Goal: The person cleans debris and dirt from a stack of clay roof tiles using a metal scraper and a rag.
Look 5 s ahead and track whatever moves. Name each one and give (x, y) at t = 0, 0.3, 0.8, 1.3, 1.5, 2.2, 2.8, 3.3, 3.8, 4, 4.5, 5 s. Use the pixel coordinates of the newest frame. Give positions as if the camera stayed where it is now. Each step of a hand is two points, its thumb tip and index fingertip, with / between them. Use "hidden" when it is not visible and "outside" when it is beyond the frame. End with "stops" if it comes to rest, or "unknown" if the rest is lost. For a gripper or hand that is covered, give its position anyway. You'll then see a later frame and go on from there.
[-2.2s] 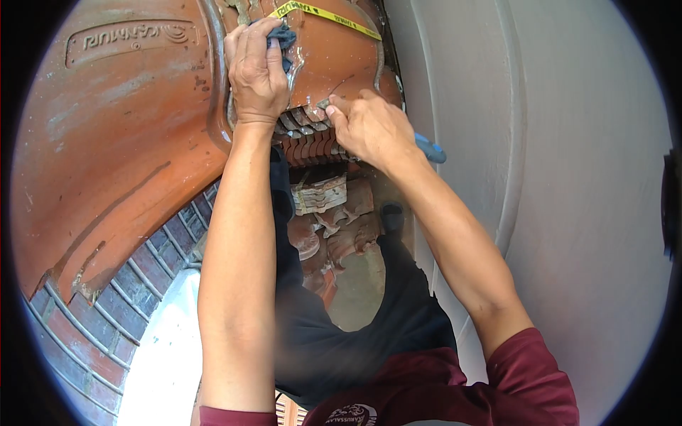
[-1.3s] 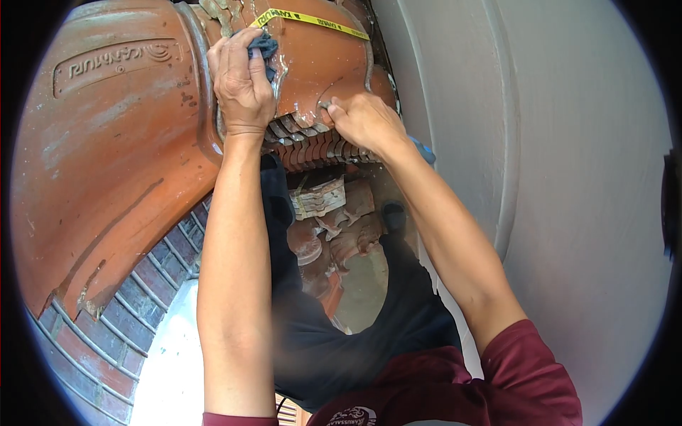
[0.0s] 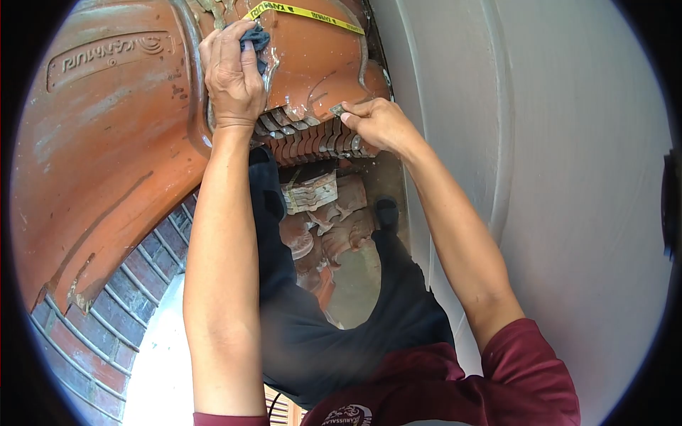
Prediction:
metal scraper with blue handle: (339, 110) (330, 106) (330, 101) (330, 104) (329, 104) (330, 101) (326, 101) (338, 97) (338, 97) (339, 95) (334, 96) (331, 91)
right hand: (345, 117)/(344, 111) (338, 108)/(341, 109) (342, 105)/(349, 111) (342, 108)/(343, 103) (342, 109)/(342, 100) (342, 110)/(339, 96) (333, 105)/(334, 101) (332, 105)/(331, 80) (332, 107)/(333, 81) (332, 106)/(337, 84) (326, 102)/(334, 79) (325, 99)/(336, 79)

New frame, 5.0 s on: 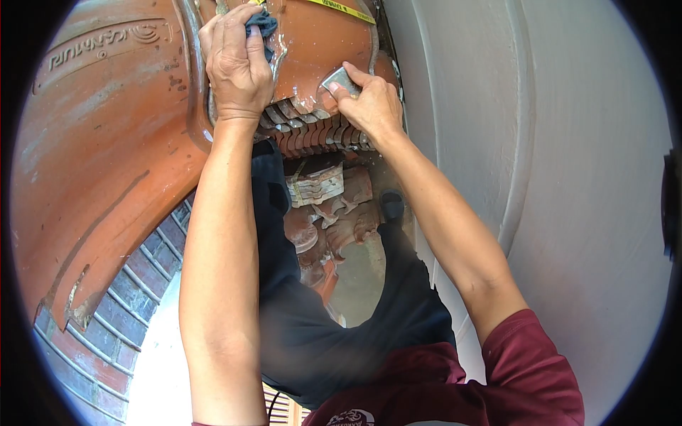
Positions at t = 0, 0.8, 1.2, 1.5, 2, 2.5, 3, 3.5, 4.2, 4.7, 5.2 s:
metal scraper with blue handle: (341, 82) (340, 85) (329, 87) (342, 76) (345, 73) (351, 62) (347, 63) (348, 59) (322, 67) (402, 208) (425, 251)
dark blue rag: (262, 28) (263, 26) (262, 26) (262, 26) (262, 26) (263, 25) (263, 26) (263, 25) (263, 25) (336, 43) (320, 75)
left hand: (252, 27)/(263, 5) (254, 27)/(262, 4) (254, 30)/(262, 5) (254, 30)/(262, 5) (253, 28)/(261, 6) (254, 29)/(261, 6) (252, 27)/(261, 4) (254, 32)/(261, 6) (253, 27)/(260, 4) (330, 48)/(347, 26) (308, 91)/(299, 93)
right hand: (335, 90)/(346, 69) (335, 90)/(346, 66) (321, 97)/(331, 67) (332, 83)/(347, 66) (338, 80)/(353, 69) (349, 71)/(363, 66) (350, 74)/(361, 68) (349, 71)/(356, 52) (316, 78)/(331, 63) (398, 214)/(404, 203) (420, 254)/(420, 254)

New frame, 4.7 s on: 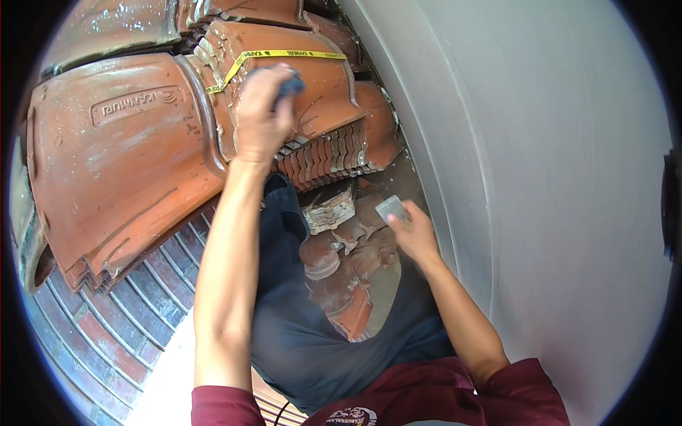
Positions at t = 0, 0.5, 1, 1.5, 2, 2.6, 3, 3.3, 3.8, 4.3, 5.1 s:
metal scraper with blue handle: (393, 212) (426, 251) (421, 255) (431, 266) (419, 267) (412, 267) (416, 273) (409, 275) (414, 266) (324, 129) (266, 115)
dark blue rag: (288, 85) (292, 110) (299, 79) (227, 119) (263, 107) (281, 106) (272, 127) (272, 132) (209, 96) (222, 69) (221, 70)
left hand: (286, 89)/(290, 72) (285, 124)/(279, 126) (290, 95)/(291, 97) (210, 134)/(212, 109) (266, 127)/(266, 107) (324, 131)/(317, 127) (291, 156)/(294, 146) (322, 133)/(319, 134) (206, 97)/(199, 79) (244, 80)/(239, 58) (243, 82)/(237, 60)
right hand: (389, 217)/(396, 207) (421, 255)/(422, 255) (417, 254)/(416, 256) (425, 264)/(425, 268) (414, 262)/(413, 264) (407, 264)/(406, 266) (413, 270)/(411, 272) (405, 273)/(403, 274) (411, 245)/(408, 246) (320, 129)/(320, 120) (263, 131)/(273, 111)

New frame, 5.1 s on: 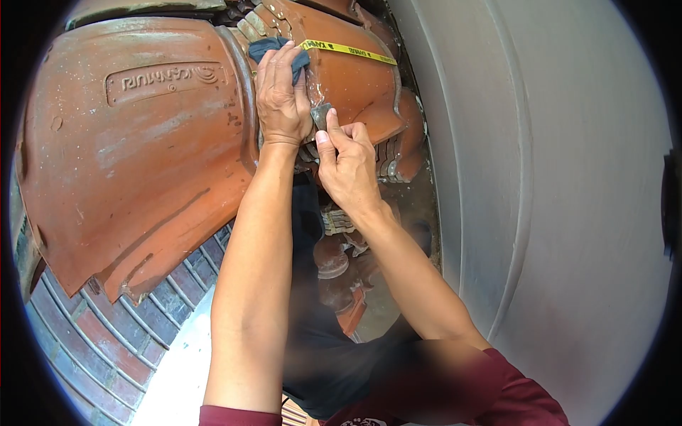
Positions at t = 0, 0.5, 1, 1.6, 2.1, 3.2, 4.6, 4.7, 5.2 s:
metal scraper with blue handle: (323, 118) (341, 118) (350, 125) (338, 119) (408, 191) (357, 140) (322, 135) stops
dark blue rag: (277, 54) (279, 54) (285, 56) (283, 57) (306, 117) (292, 166) hidden hidden hidden
left hand: (300, 74)/(298, 48) (299, 72)/(301, 48) (301, 71)/(301, 48) (302, 72)/(299, 50) (280, 103)/(289, 93) (301, 180)/(276, 147) (322, 206)/(319, 159) (323, 209)/(320, 167) (317, 209)/(318, 184)
right hand: (319, 136)/(329, 113) (335, 134)/(348, 117) (333, 118)/(354, 111) (296, 125)/(340, 109) (388, 189)/(389, 176) (351, 152)/(378, 125) (317, 133)/(329, 130) stops

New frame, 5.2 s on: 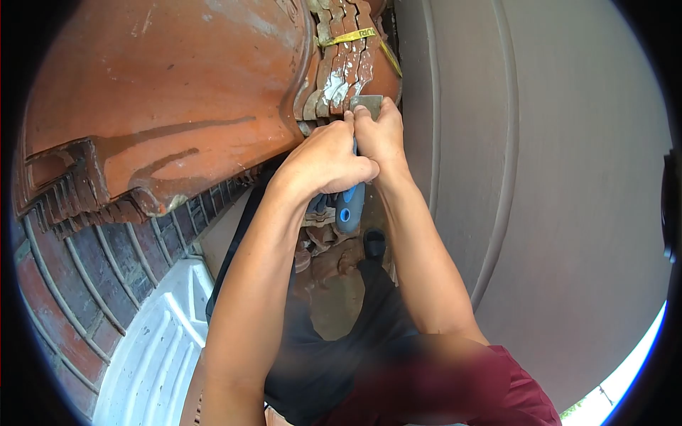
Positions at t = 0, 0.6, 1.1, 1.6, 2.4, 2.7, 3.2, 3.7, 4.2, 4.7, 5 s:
metal scraper with blue handle: (367, 109) (365, 111) (365, 99) (365, 110) (369, 93) (440, 125) (457, 191) (449, 205) (447, 209) (451, 208) (453, 205)
dark blue rag: hidden (315, 204) (316, 190) (319, 204) (358, 150) (375, 126) (399, 172) (398, 150) (395, 148) (399, 148) (401, 148)
left hand: (358, 169)/(353, 150) (358, 169)/(349, 151) (360, 162)/(356, 141) (357, 169)/(347, 121) (370, 154)/(347, 102) (378, 95)/(359, 74) (405, 132)/(389, 115) (416, 151)/(396, 122) (405, 152)/(390, 123) (409, 156)/(395, 131) (410, 156)/(394, 129)
right hand: (359, 108)/(364, 109) (356, 110)/(361, 110) (358, 101)/(362, 101) (358, 109)/(362, 111) (364, 91)/(369, 92) (448, 96)/(441, 93) (432, 181)/(429, 168) (424, 197)/(415, 196) (416, 203)/(413, 195) (423, 212)/(419, 197) (429, 202)/(419, 196)

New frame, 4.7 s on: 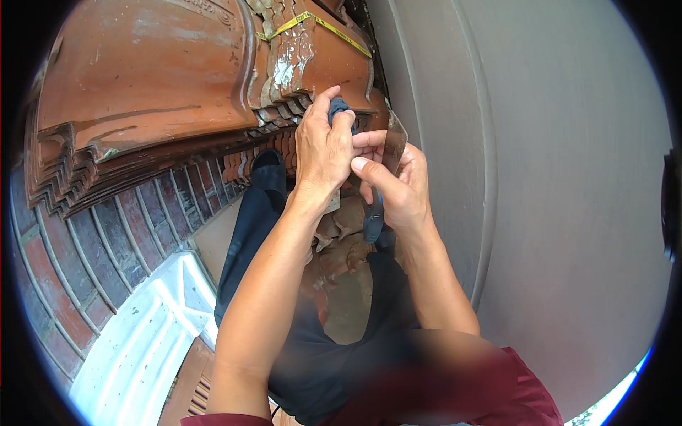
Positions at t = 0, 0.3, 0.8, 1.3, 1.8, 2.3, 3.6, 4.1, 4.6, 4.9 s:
metal scraper with blue handle: (392, 153) (393, 150) (395, 150) (402, 158) (400, 162) (399, 161) (427, 142) (417, 161) (451, 162) (422, 160)
dark blue rag: (338, 109) (340, 109) (350, 115) (354, 122) (356, 130) (356, 135) (373, 139) (360, 131) (394, 140) (383, 144)
left hand: (344, 112)/(336, 95) (345, 112)/(334, 93) (349, 114)/(349, 104) (367, 126)/(360, 103) (376, 142)/(362, 109) (384, 140)/(362, 111) (353, 93)/(372, 94) (331, 94)/(352, 91) (352, 96)/(350, 82) (344, 114)/(362, 93)
right hand: (356, 160)/(352, 147) (359, 148)/(354, 147) (357, 160)/(355, 146) (364, 158)/(366, 136) (362, 165)/(361, 146) (359, 171)/(366, 151) (402, 129)/(395, 119) (375, 165)/(393, 121) (408, 151)/(413, 133) (373, 161)/(383, 144)

